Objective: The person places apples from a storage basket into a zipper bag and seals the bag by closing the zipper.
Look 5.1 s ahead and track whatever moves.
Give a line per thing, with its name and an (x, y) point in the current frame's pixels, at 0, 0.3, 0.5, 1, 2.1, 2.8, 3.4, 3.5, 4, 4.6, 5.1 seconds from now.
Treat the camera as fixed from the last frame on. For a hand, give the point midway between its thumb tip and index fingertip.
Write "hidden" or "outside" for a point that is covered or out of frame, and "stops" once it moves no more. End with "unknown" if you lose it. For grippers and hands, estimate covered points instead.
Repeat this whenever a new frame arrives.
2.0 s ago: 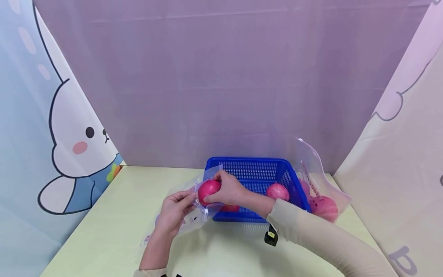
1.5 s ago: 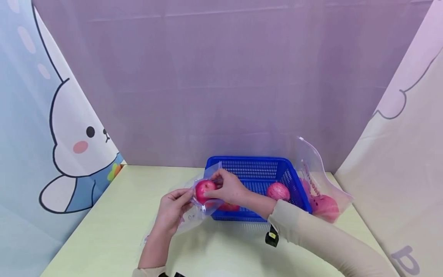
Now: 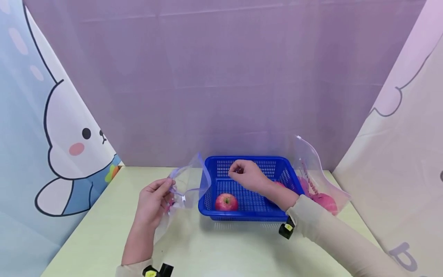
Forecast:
pink streaked apple: (278, 187) (278, 187) (278, 187) (278, 187) (274, 194) (262, 187) (238, 181) (232, 179) (212, 175) (204, 175) (198, 178)
clear bag with purple zipper: (181, 195) (179, 192) (180, 192) (186, 194) (189, 192) (190, 193) (189, 192) (189, 192) (190, 192) (190, 195) (188, 197)
left hand: (171, 180) (168, 172) (169, 170) (178, 177) (177, 184) stops
right hand: (228, 175) (235, 181) (245, 184) (260, 187) (271, 195) (259, 186) (238, 181) (234, 179) (214, 174) (201, 175) (196, 177)

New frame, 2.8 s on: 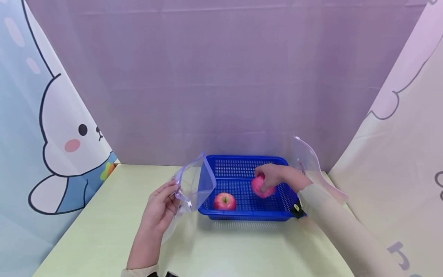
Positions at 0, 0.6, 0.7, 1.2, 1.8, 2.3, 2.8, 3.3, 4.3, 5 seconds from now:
pink streaked apple: (263, 186) (242, 179) (237, 177) (219, 172) (208, 173) (202, 176) (200, 176) hidden hidden hidden
clear bag with purple zipper: (190, 192) (188, 190) (188, 191) (189, 191) (189, 194) (187, 196) (187, 196) (189, 194) (182, 195) (181, 193)
left hand: (176, 184) (174, 181) (174, 181) (176, 182) (177, 182) (176, 182) (177, 182) (176, 183) (167, 182) (165, 181)
right hand: (257, 186) (238, 181) (234, 178) (214, 173) (201, 174) (196, 176) (194, 177) (199, 172) (217, 190) (219, 204)

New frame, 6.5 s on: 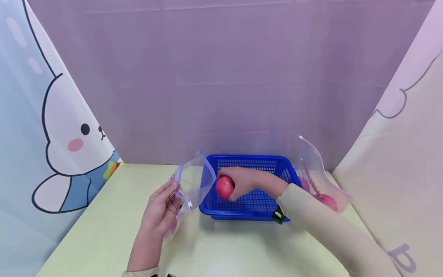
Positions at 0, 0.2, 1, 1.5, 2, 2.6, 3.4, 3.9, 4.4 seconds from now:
red and yellow apple: (226, 187) (228, 184) (233, 173) (219, 167) (207, 173) (203, 176) (190, 187) (183, 209) (182, 216)
clear bag with purple zipper: (188, 193) (189, 193) (190, 196) (190, 198) (188, 199) (189, 200) (188, 200) (183, 203) (178, 207)
left hand: (175, 182) (176, 182) (177, 183) (179, 183) (179, 184) (179, 185) (177, 185) (167, 184) (160, 186)
right hand: (222, 190) (226, 186) (233, 172) (218, 167) (206, 174) (201, 177) (199, 170) (211, 173) (204, 179)

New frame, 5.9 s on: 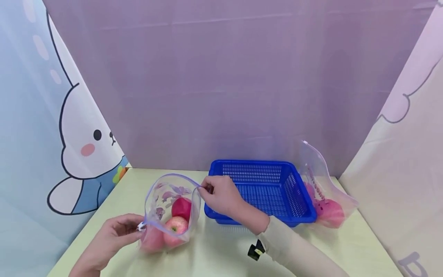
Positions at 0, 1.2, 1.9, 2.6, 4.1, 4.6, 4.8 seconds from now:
deep red apple: (181, 209) (189, 241) (230, 246) (256, 242) hidden (254, 252) (254, 252)
pink streaked apple: (152, 239) (142, 248) (186, 243) (212, 240) stops
red and yellow apple: (176, 230) (164, 246) (205, 245) (232, 240) (232, 250) stops
clear bag with purple zipper: (171, 214) (164, 227) (206, 225) (233, 222) (239, 236) stops
left hand: (142, 228) (102, 200) (146, 197) (180, 192) (207, 202) (211, 208) (211, 207)
right hand: (196, 192) (212, 191) (248, 194) (282, 190) (216, 206) stops

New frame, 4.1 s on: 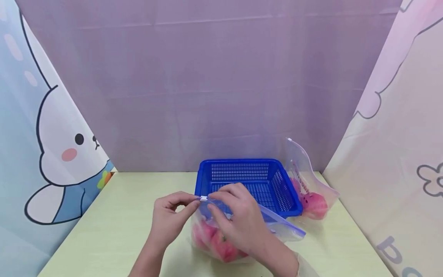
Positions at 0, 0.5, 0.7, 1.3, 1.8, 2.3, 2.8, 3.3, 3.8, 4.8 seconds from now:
clear bag with purple zipper: (230, 232) (229, 234) (228, 234) (228, 231) (228, 230) (227, 229) (227, 228) (225, 227) (222, 227) (220, 227)
left hand: (197, 201) (201, 206) (201, 205) (197, 201) (193, 201) (188, 200) (184, 199) (180, 198) (174, 199) (169, 201)
right hand: (206, 204) (206, 204) (206, 204) (213, 204) (225, 206) (236, 206) (245, 205) (250, 206) (258, 205) (274, 207)

